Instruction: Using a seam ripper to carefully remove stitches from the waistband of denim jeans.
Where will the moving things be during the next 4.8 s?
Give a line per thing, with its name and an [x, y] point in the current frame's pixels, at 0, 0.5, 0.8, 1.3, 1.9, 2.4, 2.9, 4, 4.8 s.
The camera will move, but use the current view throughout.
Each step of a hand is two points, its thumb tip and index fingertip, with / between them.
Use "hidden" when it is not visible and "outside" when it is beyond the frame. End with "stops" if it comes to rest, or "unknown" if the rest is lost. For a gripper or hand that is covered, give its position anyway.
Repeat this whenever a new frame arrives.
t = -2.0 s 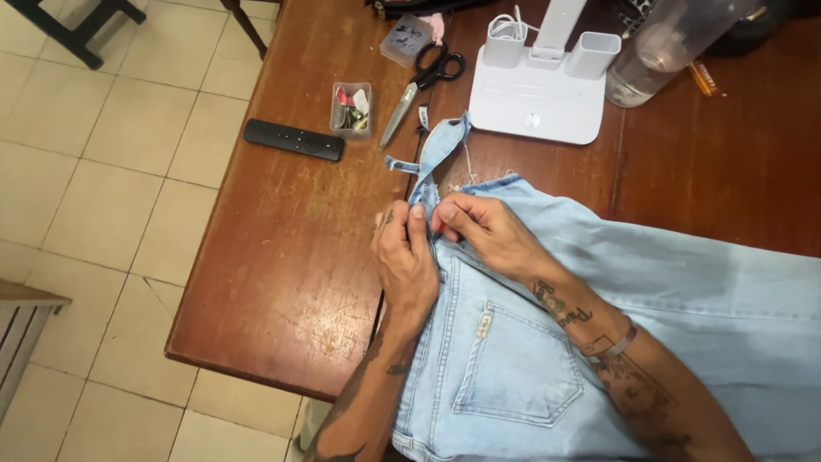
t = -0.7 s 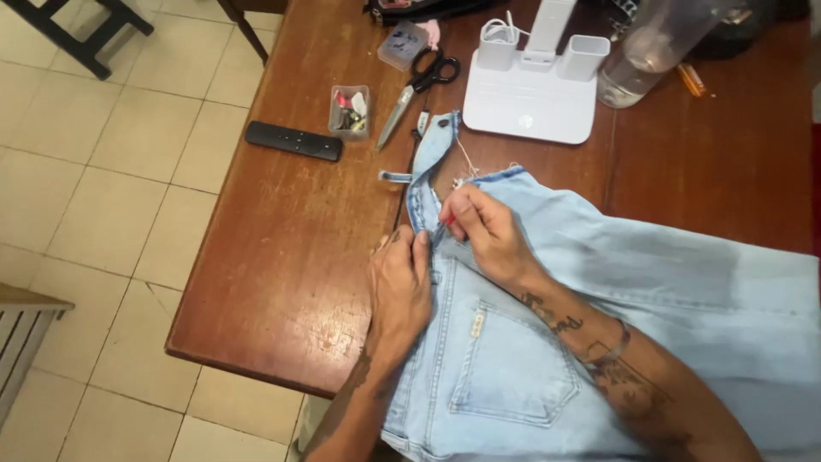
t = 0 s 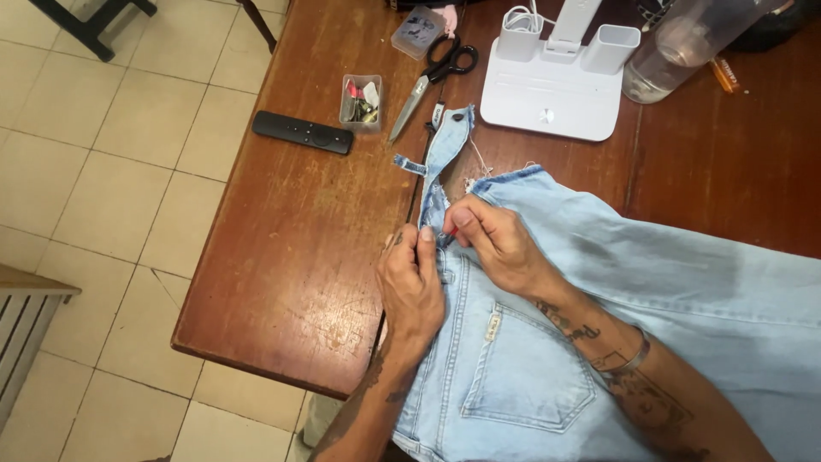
light blue denim jeans: [626, 299] [627, 299] [628, 304] [629, 303] [630, 305] [633, 305] [633, 306] [642, 309] [631, 301]
red-handled seam ripper: [453, 235] [445, 244] [454, 233] [451, 237] [454, 234] [453, 235] [449, 246] [494, 218] [470, 244]
left hand: [424, 228]/[427, 257] [420, 228]/[425, 258] [418, 228]/[424, 258] [421, 227]/[424, 257] [417, 228]/[423, 260] [419, 229]/[424, 259] [417, 229]/[425, 258] [451, 241]/[444, 261] [438, 243]/[436, 271]
right hand: [458, 207]/[451, 232] [448, 222]/[449, 244] [463, 205]/[450, 227] [453, 209]/[450, 238] [461, 205]/[452, 232] [457, 207]/[446, 232] [449, 221]/[447, 243] [491, 217]/[477, 216] [481, 224]/[466, 240]

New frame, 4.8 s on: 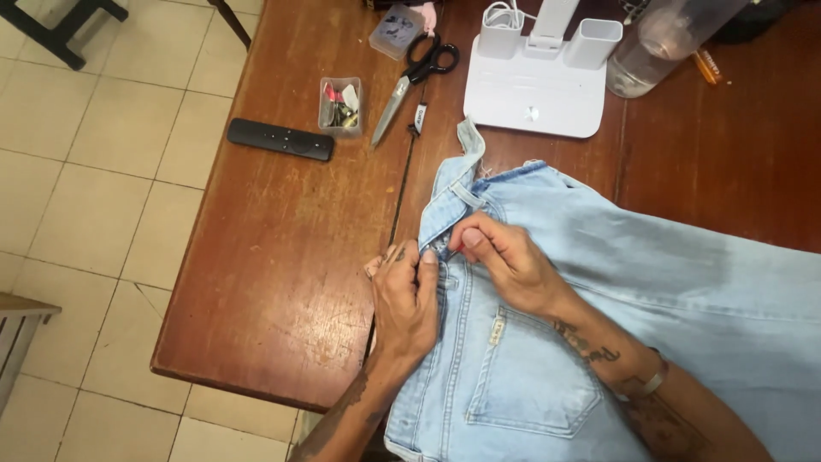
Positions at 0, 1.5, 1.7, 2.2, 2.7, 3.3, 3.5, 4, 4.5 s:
red-handled seam ripper: [458, 249] [509, 205] [487, 225] [459, 251] [457, 255] [453, 261] [452, 262] [447, 274] [486, 219]
left hand: [425, 250]/[424, 278] [458, 261]/[437, 276] [445, 263]/[435, 281] [422, 263]/[423, 289] [426, 264]/[424, 290] [427, 261]/[424, 290] [430, 259]/[425, 288] [411, 256]/[414, 283] [447, 301]/[452, 285]
right hand: [468, 228]/[454, 245] [500, 202]/[485, 202] [476, 230]/[471, 220] [463, 238]/[453, 245] [458, 243]/[450, 249] [455, 245]/[447, 256] [453, 242]/[446, 263] [446, 257]/[450, 282] [503, 196]/[478, 208]

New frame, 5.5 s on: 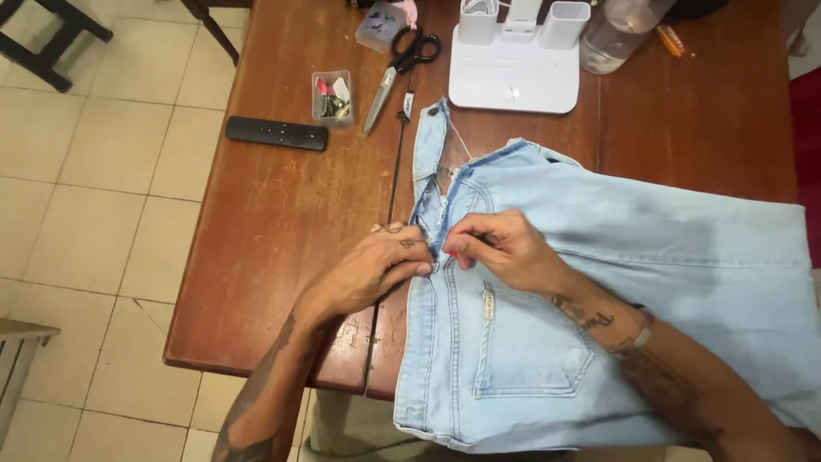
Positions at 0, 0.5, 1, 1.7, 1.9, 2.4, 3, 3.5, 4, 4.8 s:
light blue denim jeans: [605, 261] [593, 252] [589, 251] [596, 254] [602, 258] [600, 260] [589, 250] stops
red-handled seam ripper: [453, 254] [451, 249] [462, 249] [474, 221] [488, 206] [476, 240] [477, 245] [478, 244] [475, 247] [480, 242]
left hand: [432, 269]/[426, 278] [426, 260]/[421, 271] [421, 270]/[420, 274] [429, 263]/[422, 262] [442, 279]/[437, 253] [434, 262]/[429, 257] [433, 249]/[430, 251] stops
right hand: [448, 240]/[449, 253] [447, 239]/[447, 250] [447, 253]/[446, 256] [458, 226]/[456, 235] [472, 204]/[467, 207] [463, 243]/[456, 238] [459, 251]/[453, 247] [462, 251]/[455, 245] [456, 254]/[448, 248] [465, 246]/[458, 241]

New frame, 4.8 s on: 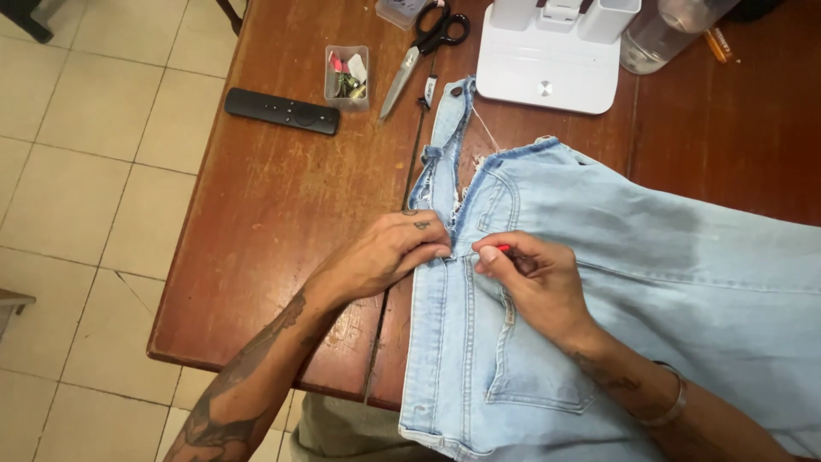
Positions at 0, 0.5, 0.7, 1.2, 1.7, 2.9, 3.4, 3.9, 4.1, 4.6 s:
red-handled seam ripper: [500, 249] [487, 270] [477, 275] [500, 250] [482, 263] [489, 260] [504, 245] [494, 249] [486, 253] [497, 236]
right hand: [484, 252]/[476, 247] [467, 268]/[457, 262] [461, 276]/[449, 269] [483, 248]/[474, 244] [465, 265]/[454, 259] [469, 262]/[458, 257] [485, 244]/[476, 238] [476, 249]/[468, 244] [470, 254]/[461, 248] [479, 239]/[471, 234]

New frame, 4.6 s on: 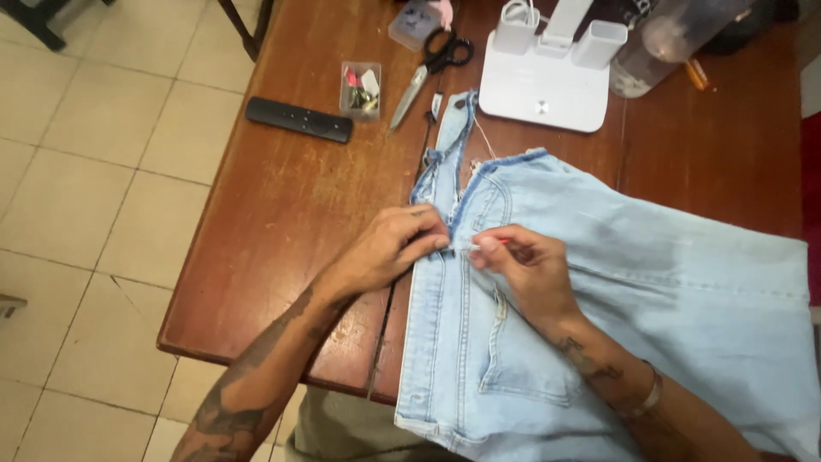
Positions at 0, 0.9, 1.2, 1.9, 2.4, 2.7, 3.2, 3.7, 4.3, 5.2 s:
light blue denim jeans: [618, 277] [615, 276] [613, 276] [614, 275] [617, 280] [620, 279] [625, 284] [637, 273] [640, 270] [625, 261]
red-handled seam ripper: [498, 241] [487, 247] [489, 250] [491, 250] [481, 264] [514, 229] [526, 218] [536, 180] [498, 216] [481, 220]
left hand: [450, 242]/[440, 246] [447, 249]/[442, 253] [444, 250]/[440, 252] [447, 251]/[439, 252] [423, 227]/[422, 229] [410, 223]/[410, 221] [462, 253]/[422, 262] [446, 213]/[449, 224] [443, 219]/[434, 238] [438, 219]/[435, 246]
right hand: [481, 244]/[473, 239] [472, 253]/[464, 246] [473, 252]/[466, 245] [474, 253]/[468, 246] [468, 257]/[459, 254] [502, 229]/[495, 221] [510, 213]/[508, 202] [516, 179]/[511, 168] [480, 225]/[472, 217] [473, 225]/[462, 225]

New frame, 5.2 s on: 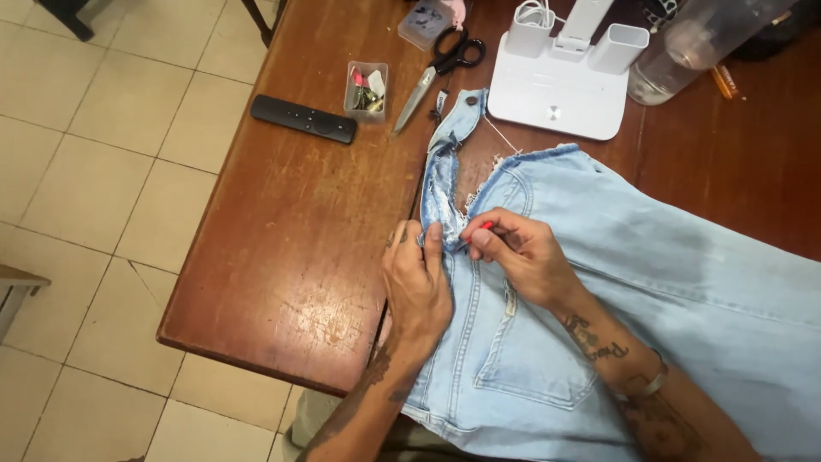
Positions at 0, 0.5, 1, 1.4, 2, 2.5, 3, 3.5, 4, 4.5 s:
red-handled seam ripper: [482, 227] [474, 210] [463, 231] [462, 232] [460, 231] [457, 241] [454, 249] [453, 245] [446, 260] [516, 182]
left hand: [436, 226]/[433, 252] [434, 223]/[432, 253] [430, 225]/[429, 255] [430, 225]/[430, 255] [430, 226]/[430, 256] [432, 224]/[430, 255] [408, 224]/[413, 257] [406, 224]/[413, 258] [425, 206]/[418, 243] [473, 276]/[439, 285]
right hand: [474, 233]/[463, 232] [479, 195]/[464, 213] [466, 212]/[455, 228] [463, 212]/[457, 232] [462, 210]/[455, 231] [456, 217]/[453, 242] [456, 222]/[454, 250] [457, 219]/[448, 244] [447, 235]/[443, 259] [505, 178]/[489, 179]

